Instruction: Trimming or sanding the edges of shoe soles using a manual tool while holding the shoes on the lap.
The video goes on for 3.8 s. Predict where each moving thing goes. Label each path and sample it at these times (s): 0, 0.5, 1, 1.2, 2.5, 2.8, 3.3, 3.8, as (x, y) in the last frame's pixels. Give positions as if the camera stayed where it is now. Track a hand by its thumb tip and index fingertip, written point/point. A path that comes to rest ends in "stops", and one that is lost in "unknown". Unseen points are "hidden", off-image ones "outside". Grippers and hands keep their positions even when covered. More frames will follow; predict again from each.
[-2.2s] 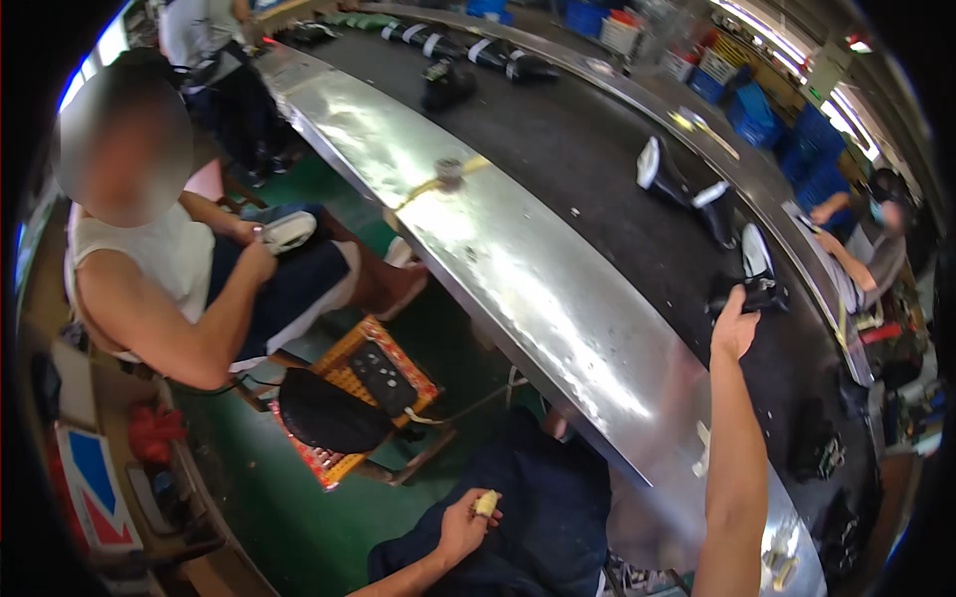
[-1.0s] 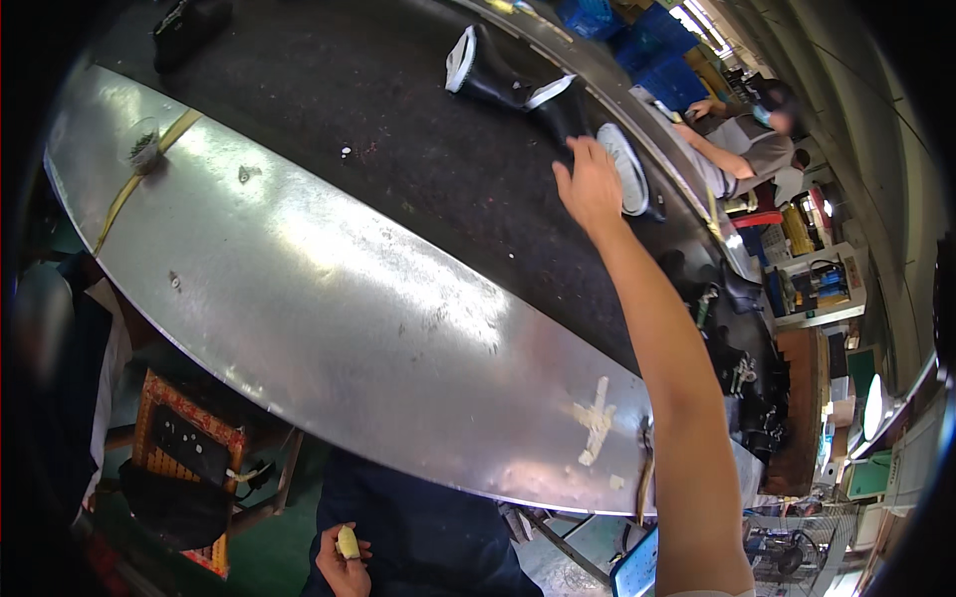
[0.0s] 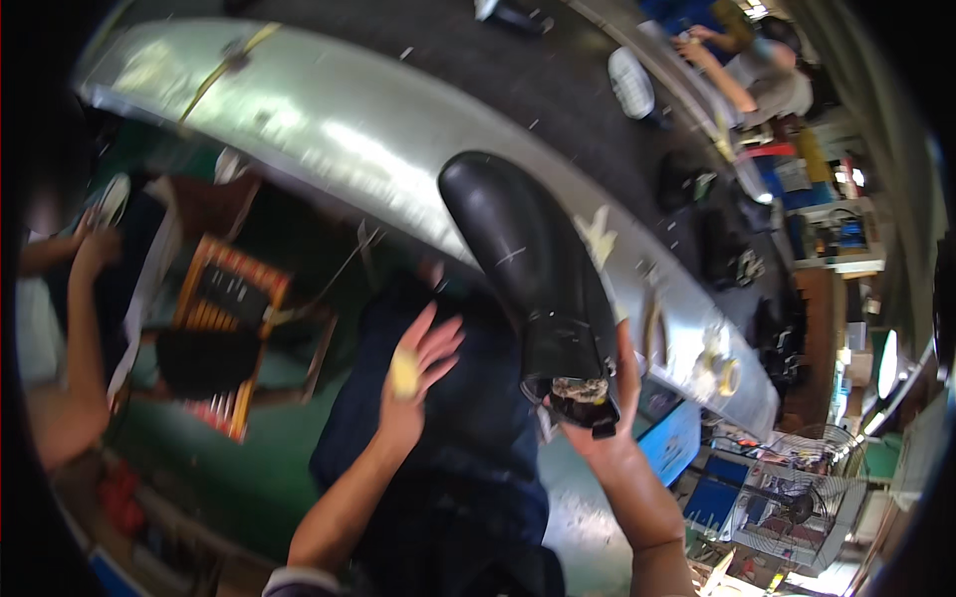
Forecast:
black boot with white insole: (530, 276) (451, 423) (451, 416) (431, 401) (427, 395) (451, 404) (497, 436) (492, 432)
metal lasting pliers: (654, 316) (654, 316) (654, 298) (646, 356) (518, 516) (557, 457) (529, 376) (510, 426)
left hand: (414, 356)/(432, 309) (408, 377)/(438, 365) (413, 366)/(423, 351) (383, 364)/(399, 349) (414, 333)/(408, 337) (416, 325)/(439, 330) (473, 400)/(464, 347) (463, 395)/(465, 355)
right hand: (625, 327)/(563, 311) (517, 459)/(516, 450) (649, 321)/(661, 307) (629, 374)/(616, 367) (518, 532)/(515, 540) (550, 461)/(534, 454) (507, 391)/(518, 375) (509, 433)/(491, 429)

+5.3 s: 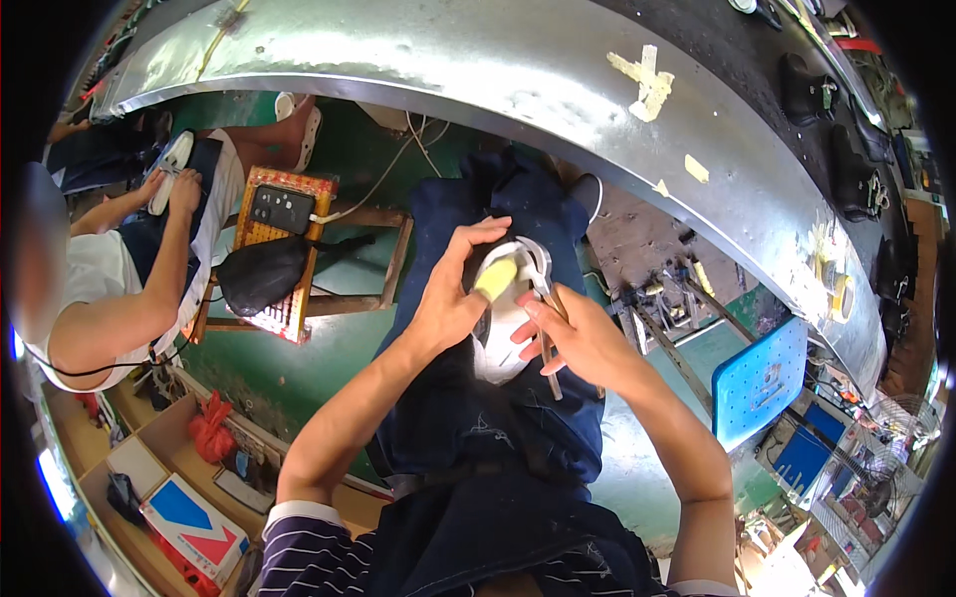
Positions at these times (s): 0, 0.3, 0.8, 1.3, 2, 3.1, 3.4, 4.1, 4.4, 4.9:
black boot with white insole: (505, 313) (501, 311) (500, 313) (503, 308) (528, 302) (519, 303) (518, 304) (535, 310) (532, 319) (505, 317)
metal lasting pliers: (544, 301) (529, 290) (536, 306) (528, 256) (526, 352) (529, 373) (528, 375) (541, 348) (551, 317) (509, 339)
left hand: (494, 271)/(500, 236) (477, 277)/(496, 235) (491, 271)/(515, 234) (487, 287)/(493, 227) (487, 304)/(498, 256) (521, 325)/(525, 313) (523, 321)/(526, 312) (489, 383)/(484, 305) (479, 333)/(491, 275) (485, 317)/(467, 252)
right hand: (532, 294)/(537, 317) (513, 302)/(532, 305) (525, 340)/(539, 335) (524, 280)/(542, 280) (556, 375)/(558, 363) (528, 397)/(550, 383) (530, 397)/(551, 388) (547, 369)/(567, 356) (562, 341)/(579, 330) (507, 357)/(526, 358)

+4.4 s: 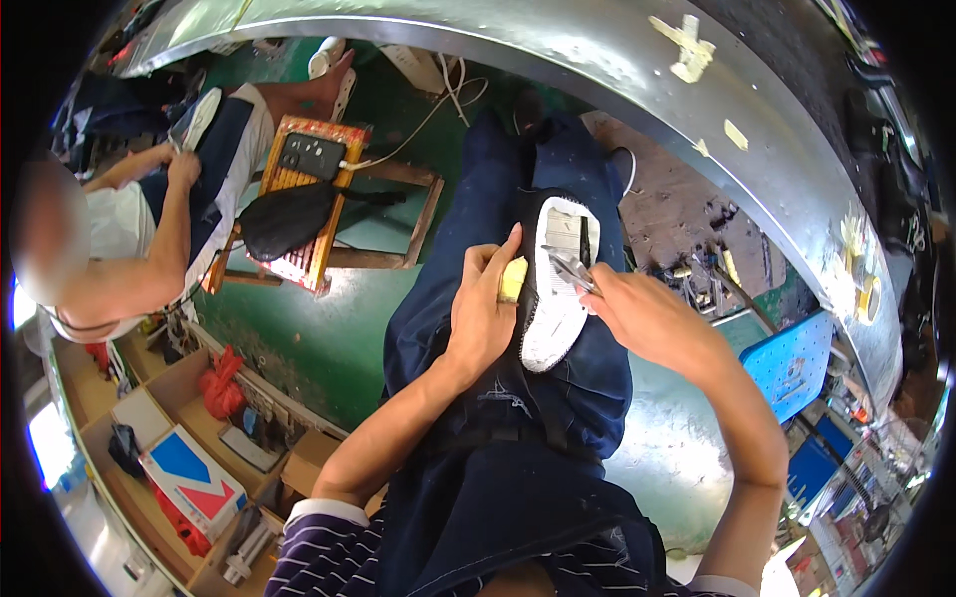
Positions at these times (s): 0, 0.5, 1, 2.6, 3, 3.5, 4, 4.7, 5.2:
black boot with white insole: (557, 281) (529, 276) (515, 287) (560, 253) (541, 259) (519, 247) stops
metal lasting pliers: (577, 276) (532, 298) (514, 246) (578, 267) (547, 271) (558, 287) (555, 273) (534, 323) (535, 331)
left hand: (501, 292)/(517, 232) (509, 275)/(493, 208) (493, 281)/(487, 203) (522, 222)/(540, 196) (507, 253)/(506, 205) (499, 262)/(500, 224) (510, 266)/(505, 227) (507, 270)/(496, 219) (507, 294)/(469, 219)
right hand: (587, 302)/(605, 292) (529, 316)/(548, 320) (526, 270)/(548, 268) (574, 297)/(582, 282) (565, 298)/(590, 295) (559, 310)/(557, 312) (550, 300)/(565, 293) (545, 346)/(572, 335) (548, 351)/(578, 347)

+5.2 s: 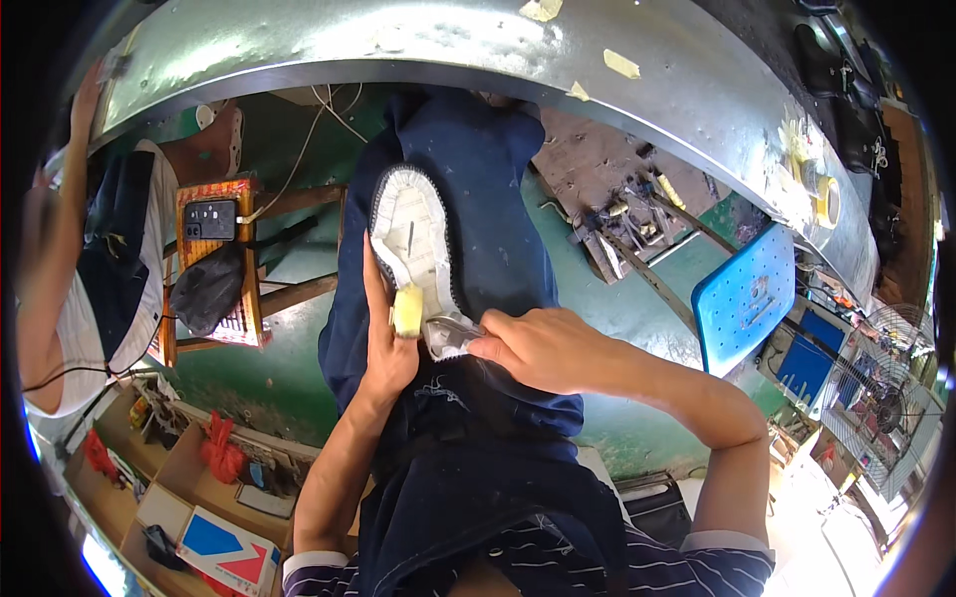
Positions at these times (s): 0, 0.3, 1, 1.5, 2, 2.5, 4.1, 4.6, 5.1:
black boot with white insole: (418, 257) (426, 260) (439, 254) (452, 266) (409, 250) (431, 242) (641, 90) (782, 26) (798, 36)
metal lasting pliers: (459, 333) (468, 303) (460, 270) (423, 230) (526, 210) (638, 138) hidden (682, 67) (682, 67)
left hand: (416, 308)/(362, 239) (466, 333)/(367, 240) (404, 258)/(395, 212) (475, 279)/(412, 198) (384, 220)/(403, 207) (375, 244)/(440, 228) (465, 225)/(474, 170) (373, 274)/(373, 255) (350, 261)/(359, 262)
right hand: (477, 350)/(509, 335) (484, 334)/(503, 311) (459, 290)/(470, 295) (450, 261)/(463, 234) (523, 232)/(526, 236) (623, 157)/(619, 147) (702, 175)/(683, 148) (782, 49)/(804, 60) outside

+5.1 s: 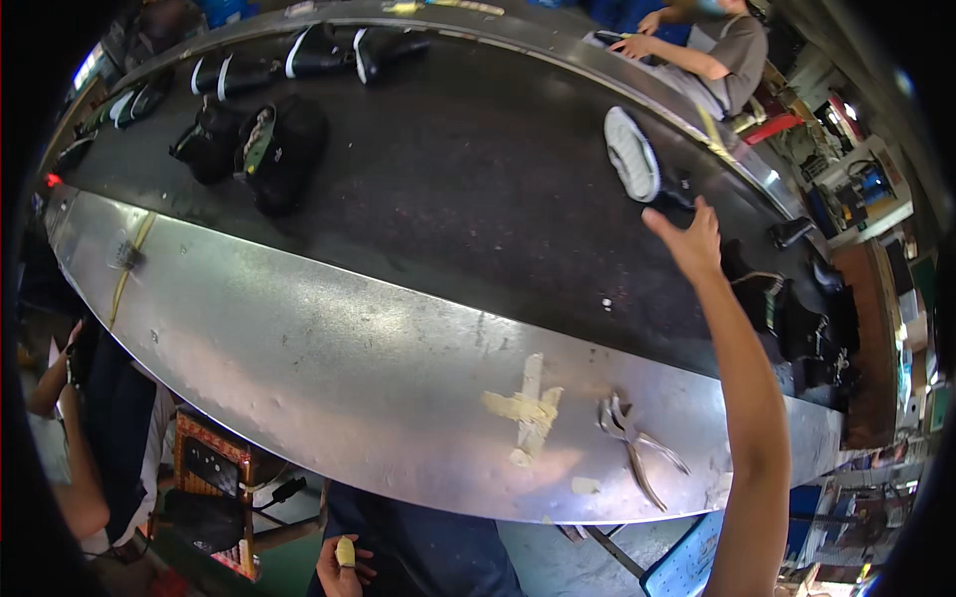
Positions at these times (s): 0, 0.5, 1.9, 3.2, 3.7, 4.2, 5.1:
black boot with white insole: (639, 161) (646, 211) (435, 549) (440, 556) (426, 554) (427, 579) (417, 592)
metal lasting pliers: (636, 445) (636, 445) (634, 436) (504, 594) outside (537, 562) (452, 586)
left hand: (342, 546)/(348, 541) (355, 542)/(360, 531) (401, 521)/(408, 507) (411, 529)/(397, 512) (393, 515)/(386, 501) (382, 541)/(391, 502) (400, 567)/(395, 530)
right hand: (647, 217)/(702, 198) (656, 252)/(675, 180) (624, 470)/(611, 458) outside outside (525, 582)/(517, 566) (448, 596)/(430, 592)

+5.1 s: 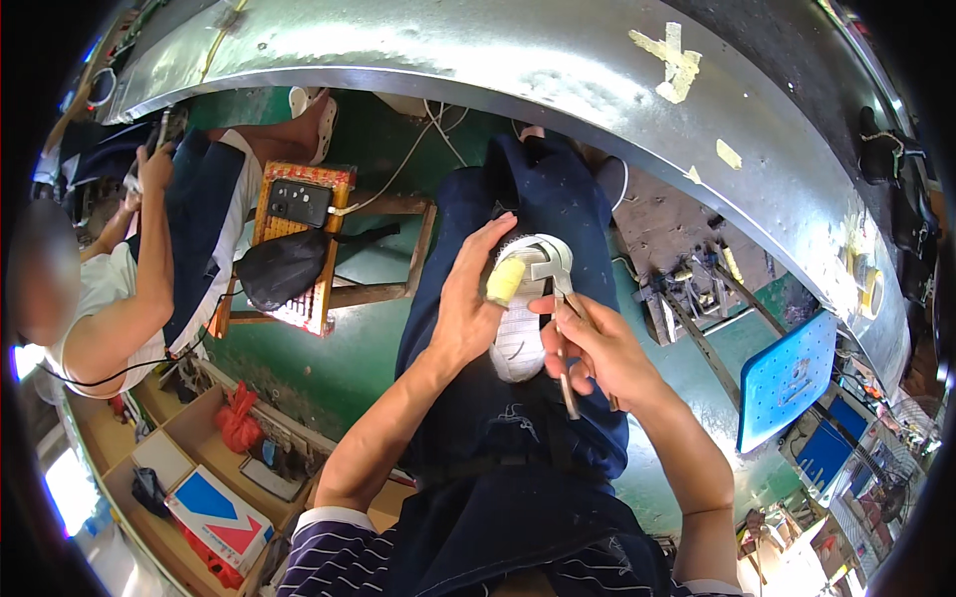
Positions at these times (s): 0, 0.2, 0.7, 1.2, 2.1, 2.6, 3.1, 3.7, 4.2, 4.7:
black boot with white insole: (520, 310) (517, 308) (515, 307) (514, 304) (509, 309) (516, 308) (530, 297) (534, 297) (528, 291) (532, 286)
metal lasting pliers: (562, 306) (547, 285) (549, 300) (549, 300) (533, 280) (534, 250) (541, 320) (528, 340) (524, 344) (539, 351)
left hand: (505, 279)/(511, 223) (492, 286)/(504, 226) (493, 266)/(502, 224) (485, 264)/(505, 213) (492, 247)/(512, 213) (499, 263)/(519, 213) (494, 283)/(501, 237) (495, 329)/(518, 306) (491, 288)/(529, 290) (505, 308)/(514, 280)
right hand: (558, 309)/(534, 315) (539, 308)/(548, 311) (533, 302)/(532, 315) (537, 294)/(527, 307) (534, 311)/(550, 311) (539, 277)/(555, 274) (566, 339)/(570, 331) (546, 365)/(567, 361) (513, 362)/(527, 365) (542, 376)/(568, 370)

